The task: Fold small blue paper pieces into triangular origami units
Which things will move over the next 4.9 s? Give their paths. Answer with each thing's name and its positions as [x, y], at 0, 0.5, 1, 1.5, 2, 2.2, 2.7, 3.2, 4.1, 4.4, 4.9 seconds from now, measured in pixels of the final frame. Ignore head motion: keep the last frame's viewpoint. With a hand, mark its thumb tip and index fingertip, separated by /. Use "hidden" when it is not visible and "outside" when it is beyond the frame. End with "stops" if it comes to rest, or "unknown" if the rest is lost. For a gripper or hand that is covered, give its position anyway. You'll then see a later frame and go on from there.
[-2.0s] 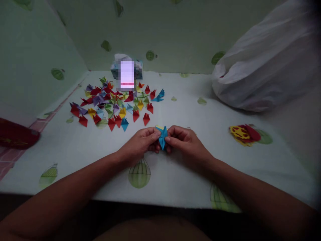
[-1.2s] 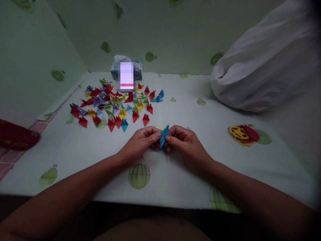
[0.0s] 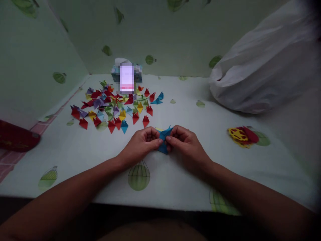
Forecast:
left hand: [165, 140]/[159, 140] [157, 137]/[159, 137] [154, 134]/[158, 137] [155, 135]/[157, 135] [161, 135]/[160, 132] [160, 136]/[159, 134] [158, 133]/[158, 127] [163, 134]/[159, 136] [161, 136]/[159, 132] [160, 136]/[158, 133] [158, 137]/[154, 135]
right hand: [164, 137]/[170, 140] [165, 138]/[171, 137] [173, 128]/[167, 132] [165, 136]/[167, 137] [167, 134]/[164, 138] [166, 136]/[165, 138] [162, 139]/[168, 140] [162, 138]/[167, 144] [163, 135]/[167, 144] stops

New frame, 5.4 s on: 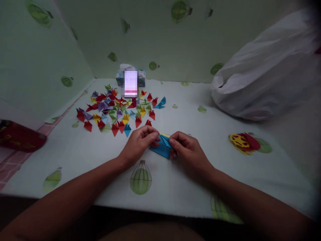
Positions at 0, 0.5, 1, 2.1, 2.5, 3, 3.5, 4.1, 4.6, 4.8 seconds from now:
left hand: [161, 133]/[158, 136] [167, 140]/[163, 141] [165, 137]/[159, 143] [167, 139]/[164, 145] [168, 142]/[160, 146] stops
right hand: [168, 139]/[171, 147] [164, 143]/[167, 147] [162, 146]/[166, 154] [165, 142]/[170, 147] [165, 143]/[171, 148] [166, 141]/[172, 146] [167, 141]/[172, 147] [165, 145]/[169, 146] [166, 144]/[171, 146] [166, 144]/[171, 146]

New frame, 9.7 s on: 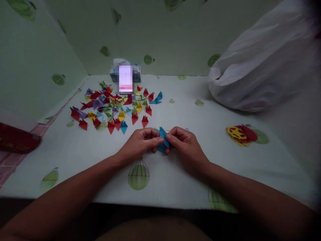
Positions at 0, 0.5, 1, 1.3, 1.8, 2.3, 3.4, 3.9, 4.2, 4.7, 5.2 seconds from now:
blue folded origami paper: [164, 137] [161, 139] [159, 142] [161, 139] [161, 137] [159, 139] [160, 136] [163, 135] [163, 136] [162, 139] [161, 139]
left hand: [165, 139]/[160, 142] [165, 138]/[160, 140] [158, 128]/[157, 141] [163, 135]/[158, 140] [162, 137]/[158, 131] [159, 135]/[159, 135] [161, 134]/[159, 135] [166, 141]/[161, 136] [160, 139]/[161, 139] [161, 139]/[160, 137] [163, 135]/[159, 138]
right hand: [164, 135]/[168, 142] [161, 139]/[167, 147] [159, 142]/[165, 149] [162, 136]/[165, 144] [166, 131]/[166, 136] [163, 139]/[161, 137] [163, 135]/[162, 138] [163, 140]/[168, 144] [164, 139]/[169, 144] [164, 140]/[165, 139] [166, 139]/[163, 139]

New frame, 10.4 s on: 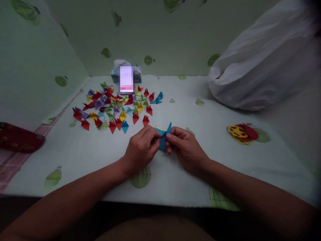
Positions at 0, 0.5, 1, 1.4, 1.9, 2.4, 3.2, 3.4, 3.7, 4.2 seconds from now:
left hand: [159, 137]/[161, 142] [163, 140]/[164, 142] [164, 141]/[164, 140] [161, 137]/[162, 139] [160, 136]/[160, 138] [164, 137]/[157, 139] [168, 140]/[165, 144] [162, 134]/[160, 138] [161, 132]/[159, 137] [165, 136]/[163, 143]

